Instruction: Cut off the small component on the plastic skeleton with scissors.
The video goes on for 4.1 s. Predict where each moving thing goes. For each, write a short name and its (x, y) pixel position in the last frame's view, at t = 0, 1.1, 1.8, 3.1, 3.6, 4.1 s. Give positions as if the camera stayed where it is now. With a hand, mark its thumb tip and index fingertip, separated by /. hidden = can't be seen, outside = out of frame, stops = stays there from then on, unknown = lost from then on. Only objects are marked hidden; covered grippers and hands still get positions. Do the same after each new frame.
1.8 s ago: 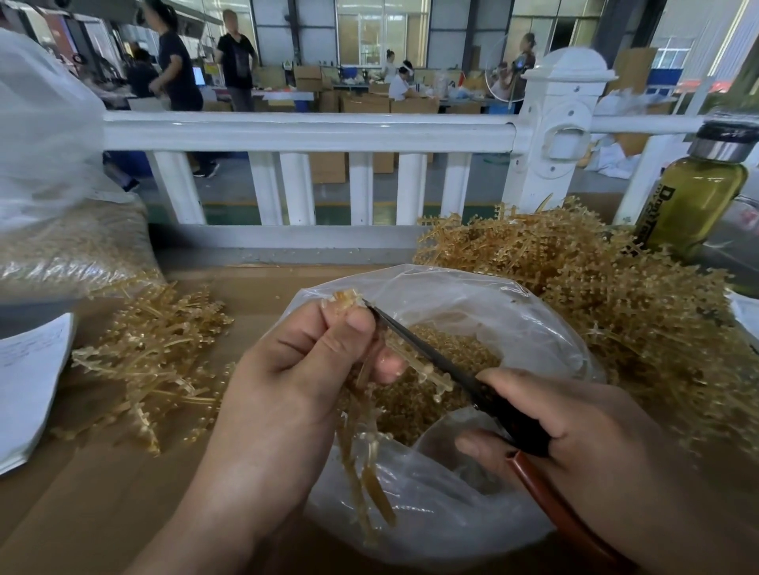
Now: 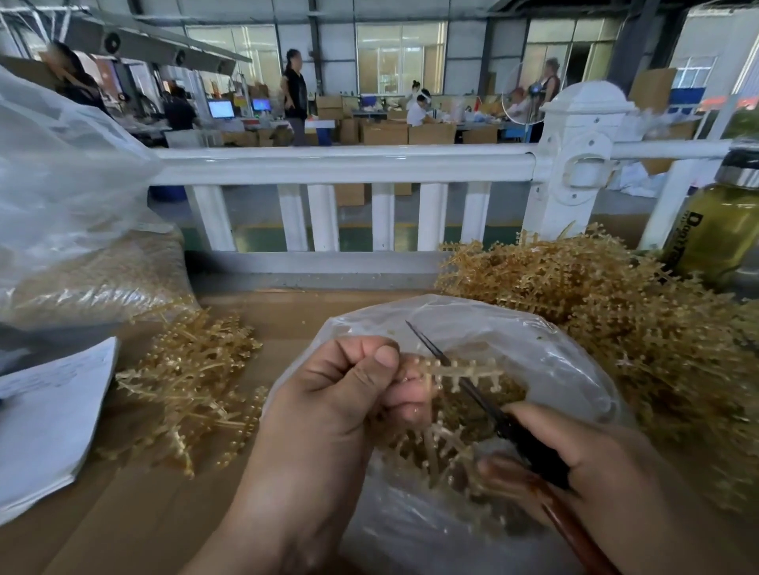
scissors with red-brown handles: (517, 434) (524, 445) (523, 446) (533, 444) (530, 447) (523, 447)
left hand: (398, 357)/(402, 361) (399, 371)/(397, 362) (379, 348)/(392, 357) (397, 363)/(405, 355) (392, 365)/(403, 365) (386, 354)/(396, 362)
right hand: (482, 493)/(476, 448) (494, 500)/(489, 435) (491, 500)/(487, 424) (509, 479)/(515, 444) (507, 486)/(513, 454) (501, 492)/(509, 443)

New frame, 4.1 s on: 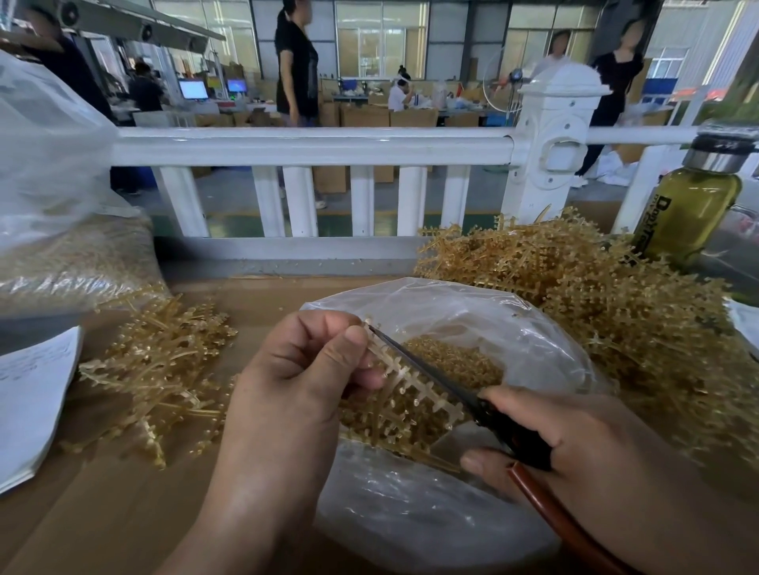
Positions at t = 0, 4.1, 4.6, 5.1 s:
scissors with red-brown handles: (496, 422) (531, 335) (525, 346) hidden
amber branched plastic skeleton: (397, 391) (422, 362) (415, 344) hidden
left hand: (358, 334)/(369, 341) (471, 412)/(481, 427) unknown
right hand: (473, 465)/(483, 419) (483, 375)/(473, 322) (473, 377)/(471, 342) unknown

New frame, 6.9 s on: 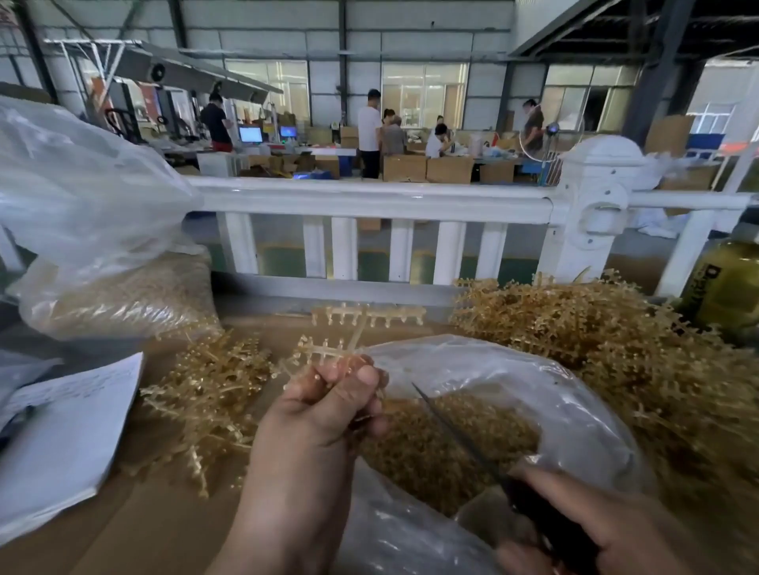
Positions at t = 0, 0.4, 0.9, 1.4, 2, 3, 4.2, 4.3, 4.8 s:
amber branched plastic skeleton: hidden (336, 360) (375, 372) (408, 388) (415, 389) (411, 394) (418, 394) stops

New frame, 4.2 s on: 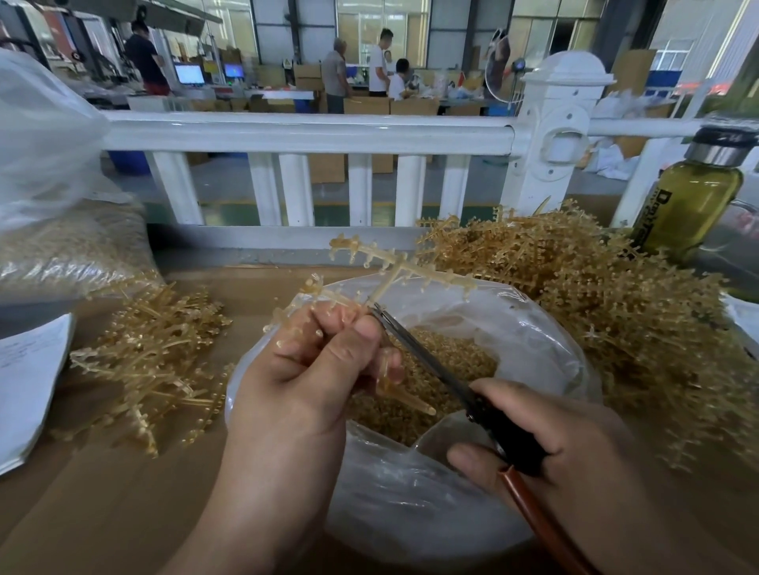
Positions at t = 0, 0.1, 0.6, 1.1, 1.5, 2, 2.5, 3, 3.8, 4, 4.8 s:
left hand: (371, 326)/(367, 342) (372, 326)/(368, 342) (383, 334)/(357, 347) (377, 335)/(370, 347) (373, 333)/(363, 340) (369, 326)/(362, 344) (369, 328)/(363, 347) (360, 322)/(356, 340) (364, 322)/(360, 341) (362, 323)/(350, 340) (353, 324)/(343, 333)
right hand: (451, 466)/(458, 410) (451, 464)/(460, 403) (462, 486)/(448, 417) (460, 471)/(457, 398) (459, 469)/(460, 394) (464, 460)/(463, 406) (464, 460)/(472, 423) (450, 473)/(456, 402) (463, 453)/(470, 408) (458, 463)/(461, 407) (449, 462)/(454, 415)

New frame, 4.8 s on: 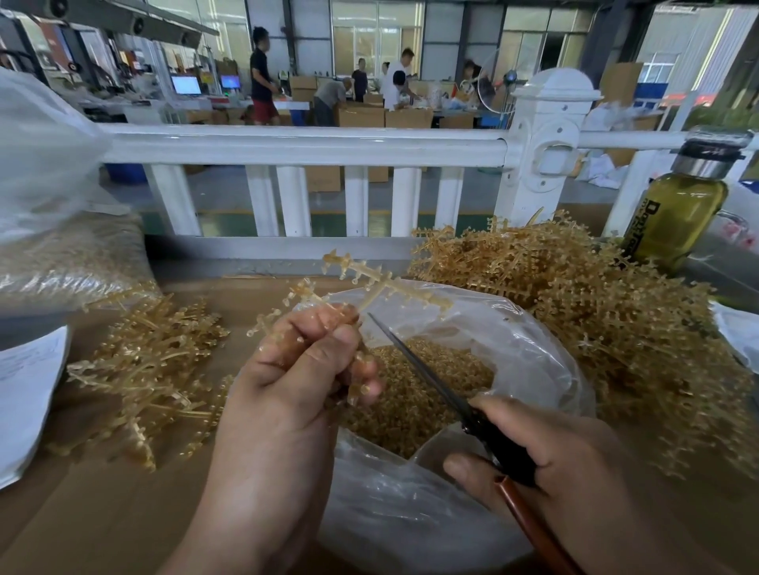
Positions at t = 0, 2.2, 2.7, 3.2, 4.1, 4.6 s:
amber branched plastic skeleton: (349, 320) (370, 347) (373, 353) (373, 354) (361, 348) (359, 352)
left hand: (352, 336)/(342, 345) (355, 335)/(361, 344) (357, 339)/(364, 343) (370, 337)/(372, 356) (344, 322)/(349, 325) (338, 322)/(360, 314)

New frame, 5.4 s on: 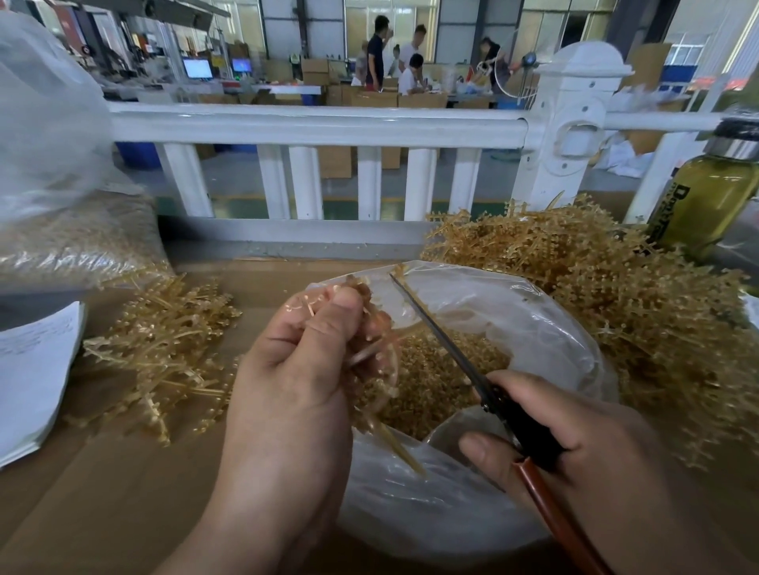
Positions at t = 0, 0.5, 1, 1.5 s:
amber branched plastic skeleton: (374, 346) (363, 343) (374, 355) (389, 368)
left hand: (347, 295)/(371, 323) (356, 296)/(358, 300) (356, 301)/(363, 306) (365, 308)/(379, 313)
right hand: (451, 455)/(459, 397) (460, 484)/(448, 398) (452, 462)/(454, 415) (460, 463)/(466, 406)

